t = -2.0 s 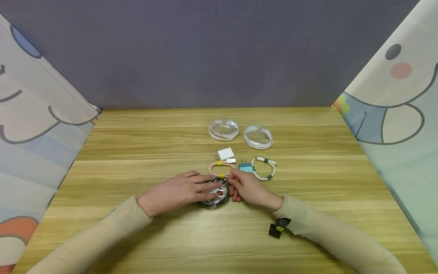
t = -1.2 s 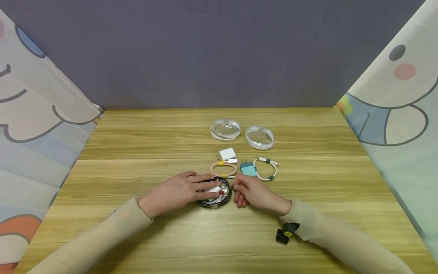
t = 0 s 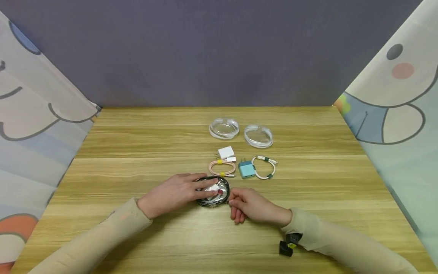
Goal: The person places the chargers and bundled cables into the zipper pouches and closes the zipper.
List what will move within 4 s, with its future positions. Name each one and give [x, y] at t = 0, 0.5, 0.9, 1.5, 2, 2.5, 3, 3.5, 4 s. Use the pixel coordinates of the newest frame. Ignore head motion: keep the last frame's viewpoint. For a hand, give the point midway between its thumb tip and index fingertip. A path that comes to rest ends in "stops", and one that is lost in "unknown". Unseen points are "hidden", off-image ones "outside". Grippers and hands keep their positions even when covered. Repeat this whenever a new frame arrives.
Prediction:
black-rimmed clear zipper pouch: [212, 191] [208, 190] [199, 182] [181, 158] [173, 154] [167, 158] stops
left hand: [205, 195] [201, 196] [193, 194] [174, 169] [169, 164] [187, 145] [210, 125] [220, 124] [219, 129]
right hand: [229, 209] [229, 204] [234, 194] [240, 187] [245, 176] [246, 165] [240, 154] [228, 147] [227, 152]

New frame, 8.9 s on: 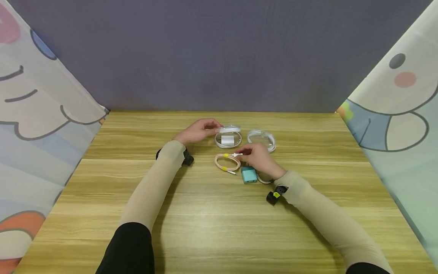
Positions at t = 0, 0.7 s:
pink coiled cable with yellow ties: [227, 163] [231, 139]
right hand: [236, 156] [240, 131]

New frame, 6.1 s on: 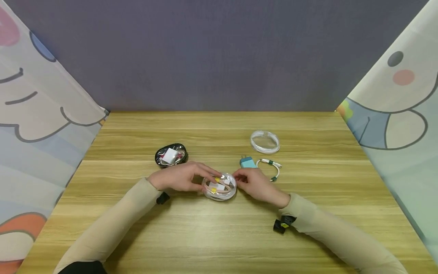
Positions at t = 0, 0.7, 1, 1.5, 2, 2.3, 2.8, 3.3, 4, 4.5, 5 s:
left hand: [210, 191] [210, 191] [210, 191] [209, 192] [213, 199] [215, 198] [214, 196] [213, 196] [212, 195] [215, 186] [217, 187]
right hand: [232, 183] [232, 183] [229, 183] [231, 182] [231, 180] [230, 182] [232, 180] [235, 186] [239, 192] [237, 178] [238, 179]

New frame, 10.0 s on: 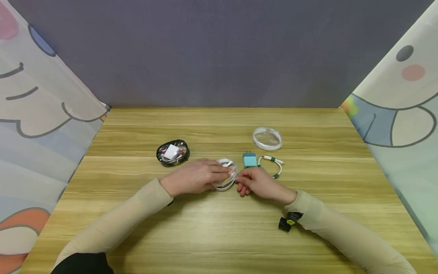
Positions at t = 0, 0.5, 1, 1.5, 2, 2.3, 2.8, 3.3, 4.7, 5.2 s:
left hand: [221, 185] [219, 182] [219, 180] [221, 181] [219, 177] [217, 170] [219, 176] [217, 177] [217, 173] [216, 170]
right hand: [237, 186] [234, 177] [236, 182] [232, 190] [234, 186] [236, 179] [237, 174] [239, 179] [235, 187] [239, 176]

